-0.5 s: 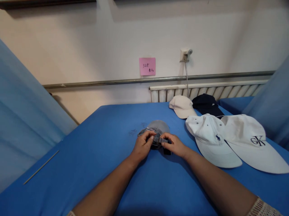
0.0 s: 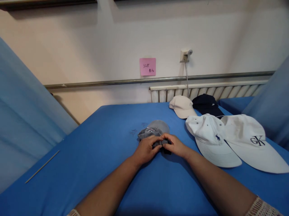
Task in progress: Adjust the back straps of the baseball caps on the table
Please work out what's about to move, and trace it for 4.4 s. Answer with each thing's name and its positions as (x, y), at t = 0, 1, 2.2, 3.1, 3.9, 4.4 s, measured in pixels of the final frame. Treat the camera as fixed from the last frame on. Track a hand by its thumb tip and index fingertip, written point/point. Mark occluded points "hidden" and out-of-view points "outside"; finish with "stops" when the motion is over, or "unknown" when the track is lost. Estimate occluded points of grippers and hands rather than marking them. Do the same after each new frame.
gray baseball cap: (156, 133) (155, 135) (155, 135) (155, 147) (152, 150) (153, 150)
left hand: (161, 147)/(164, 140) (155, 140)/(157, 136) (151, 132)/(151, 133) (151, 144)/(150, 142) (148, 134)/(147, 132) (152, 139)/(150, 137)
right hand: (164, 146)/(160, 143) (163, 145)/(162, 144) (159, 144)/(164, 147) (163, 136)/(164, 141) (161, 142)/(159, 135) (160, 146)/(157, 145)

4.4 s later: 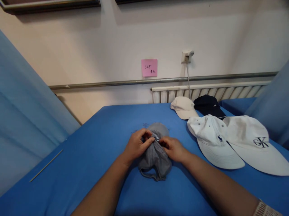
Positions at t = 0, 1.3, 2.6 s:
left hand: (154, 139)/(152, 137) (149, 149)/(150, 146) (145, 147)/(148, 147)
right hand: (162, 147)/(159, 145) (165, 138)/(164, 139) (168, 138)/(169, 139)

